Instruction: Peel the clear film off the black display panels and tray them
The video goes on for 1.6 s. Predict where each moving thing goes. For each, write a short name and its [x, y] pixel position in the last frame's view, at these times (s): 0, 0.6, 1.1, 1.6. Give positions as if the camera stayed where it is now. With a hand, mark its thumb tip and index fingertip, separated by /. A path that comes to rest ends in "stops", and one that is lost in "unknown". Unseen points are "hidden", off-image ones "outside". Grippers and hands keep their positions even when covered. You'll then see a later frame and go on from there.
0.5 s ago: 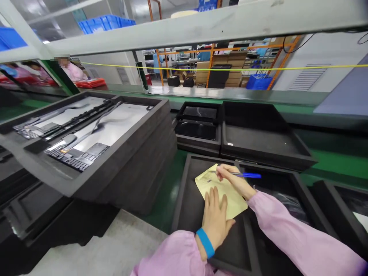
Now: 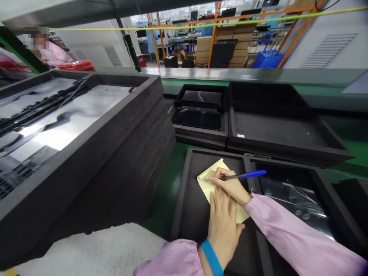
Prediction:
blue ballpoint pen: [240, 176] [226, 176] [225, 178] [224, 178]
right hand: [208, 177]/[216, 182] [202, 179]/[215, 185] [204, 184]/[215, 186] [203, 184]/[215, 187]

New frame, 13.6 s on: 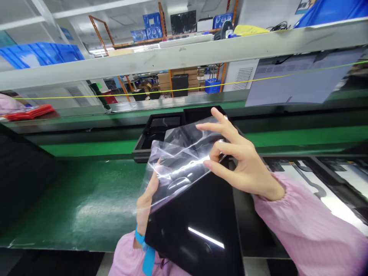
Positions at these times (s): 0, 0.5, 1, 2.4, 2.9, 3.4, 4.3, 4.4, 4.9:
black display panel with clear film: [194, 207] [193, 207] [198, 195] [216, 200] [209, 197] [197, 173] [106, 194] stops
black two-slot foam tray: [325, 188] [325, 188] [325, 188] [325, 188] [325, 188] [325, 188] [325, 188] outside outside
black display panel with clear film: [308, 188] [308, 188] [308, 188] [308, 188] [308, 188] [308, 188] [308, 188] [308, 188] [323, 197]
silver-backed display panel: [352, 178] [352, 178] [352, 178] [352, 178] [352, 178] [352, 178] [352, 178] [352, 178] outside
right hand: [207, 160]/[218, 170] [205, 153]/[216, 162] [205, 152]/[216, 159] [209, 147]/[217, 151] unknown

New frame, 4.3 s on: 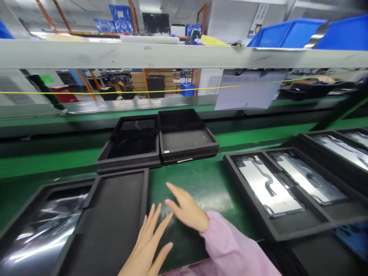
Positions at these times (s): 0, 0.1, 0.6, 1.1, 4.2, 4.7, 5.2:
black two-slot foam tray: [290, 186] [297, 183] [294, 185] [262, 208] [137, 193] stops
black display panel with clear film: [266, 184] [266, 184] [271, 184] [236, 212] [156, 239] [182, 223] [187, 234]
silver-backed display panel: [306, 176] [306, 176] [315, 173] [281, 188] hidden hidden hidden
left hand: [165, 239]/[170, 214] [182, 231]/[185, 210] [236, 162]/[229, 154] [201, 178]/[193, 169] [176, 268]/[162, 197] [166, 256]/[156, 200] [157, 244]/[144, 203]
right hand: [170, 196]/[170, 182] [227, 165]/[227, 158] unknown

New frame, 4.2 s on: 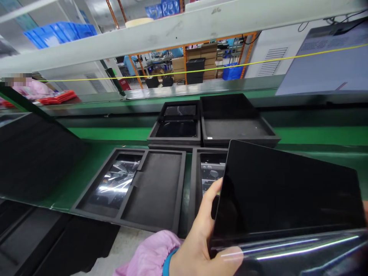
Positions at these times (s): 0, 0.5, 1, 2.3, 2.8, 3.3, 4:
black display panel with clear film: [287, 222] [274, 217] [261, 224] [227, 211] [247, 201] [225, 188] [160, 186]
left hand: [247, 254]/[225, 180] [227, 237]/[209, 182] [210, 221]/[196, 181] [188, 168]/[189, 155] [191, 163]/[188, 146] [177, 157]/[175, 142] [146, 171]/[147, 167]

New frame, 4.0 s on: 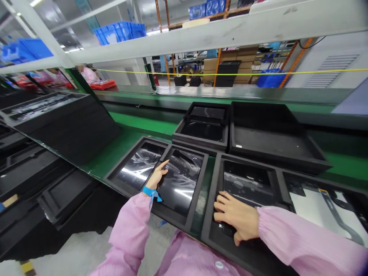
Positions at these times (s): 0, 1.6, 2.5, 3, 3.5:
black display panel with clear film: [179, 181] [179, 182] [174, 178] [174, 173] [172, 174]
left hand: [169, 163]/[170, 160] [195, 185]/[199, 170] [177, 156]/[177, 153] [188, 165]/[188, 155] [191, 175]/[191, 164]

